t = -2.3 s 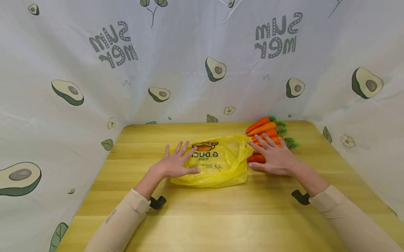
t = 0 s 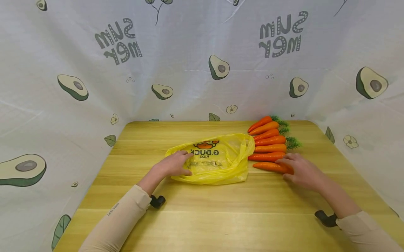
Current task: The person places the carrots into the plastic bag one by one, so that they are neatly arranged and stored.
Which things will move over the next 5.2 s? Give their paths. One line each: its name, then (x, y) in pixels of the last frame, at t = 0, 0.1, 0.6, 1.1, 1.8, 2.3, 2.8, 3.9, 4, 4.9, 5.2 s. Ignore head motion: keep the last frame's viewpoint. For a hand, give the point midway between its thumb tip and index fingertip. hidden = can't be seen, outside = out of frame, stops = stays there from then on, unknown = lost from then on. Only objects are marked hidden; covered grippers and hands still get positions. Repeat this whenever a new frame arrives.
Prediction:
orange toy carrot: (273, 167) (273, 167) (273, 167) (273, 167) (273, 167) (271, 163) (270, 156) (248, 144) (245, 144) (225, 142) (219, 143)
right hand: (288, 170) (289, 170) (289, 168) (288, 168) (289, 168) (286, 165) (287, 159) (263, 146) (261, 146) (240, 144) (233, 144)

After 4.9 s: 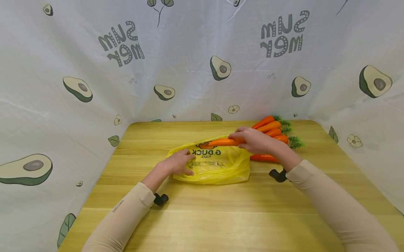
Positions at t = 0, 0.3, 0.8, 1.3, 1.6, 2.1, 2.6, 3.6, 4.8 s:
orange toy carrot: (226, 142) (220, 143) (213, 146) stops
right hand: (241, 144) (235, 144) (227, 147) (227, 146) (226, 145) (224, 143) (224, 144) (227, 145) (256, 149)

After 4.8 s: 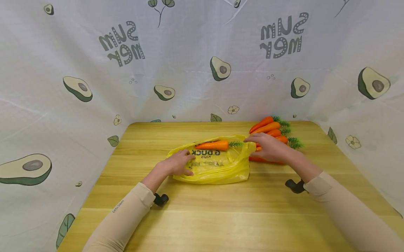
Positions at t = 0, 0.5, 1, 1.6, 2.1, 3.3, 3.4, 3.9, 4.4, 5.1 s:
red-orange toy carrot: (261, 159) (261, 159) (261, 159) (261, 159) (261, 159) (268, 158) (268, 158) (265, 158) (266, 157) (268, 151)
right hand: (256, 149) (269, 152) (278, 157) (283, 157) (284, 158) (284, 161) (284, 161) (284, 160) (285, 160) (292, 154)

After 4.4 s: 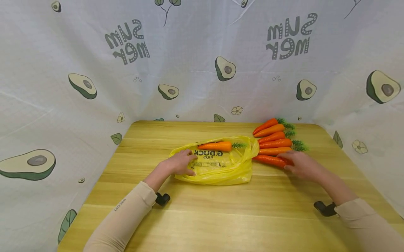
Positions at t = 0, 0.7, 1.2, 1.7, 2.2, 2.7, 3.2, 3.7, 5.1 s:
red-orange toy carrot: (273, 161) (278, 155) (280, 149) (271, 144) (258, 144) (245, 144) (233, 145) (222, 148) (215, 153)
right hand: (289, 162) (296, 157) (297, 152) (289, 147) (275, 146) (261, 146) (249, 146) (239, 148) (230, 154)

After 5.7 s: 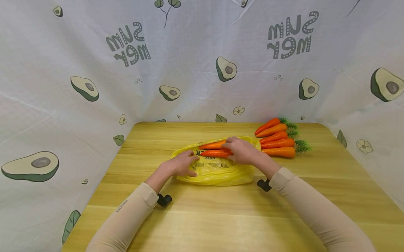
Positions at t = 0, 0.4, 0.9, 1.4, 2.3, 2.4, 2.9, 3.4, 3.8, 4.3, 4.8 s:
right hand: (233, 154) (238, 151) (256, 149) (271, 148) (289, 151) (290, 152) (292, 154) (294, 153) (296, 154) (299, 154) (303, 152)

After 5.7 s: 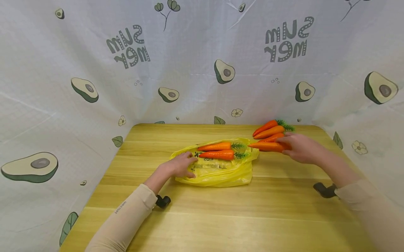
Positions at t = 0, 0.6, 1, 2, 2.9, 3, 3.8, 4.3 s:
orange toy carrot: (269, 146) (256, 146) (244, 149) (223, 154) (216, 159) stops
right hand: (286, 150) (273, 150) (264, 152) (243, 156) (230, 163) stops

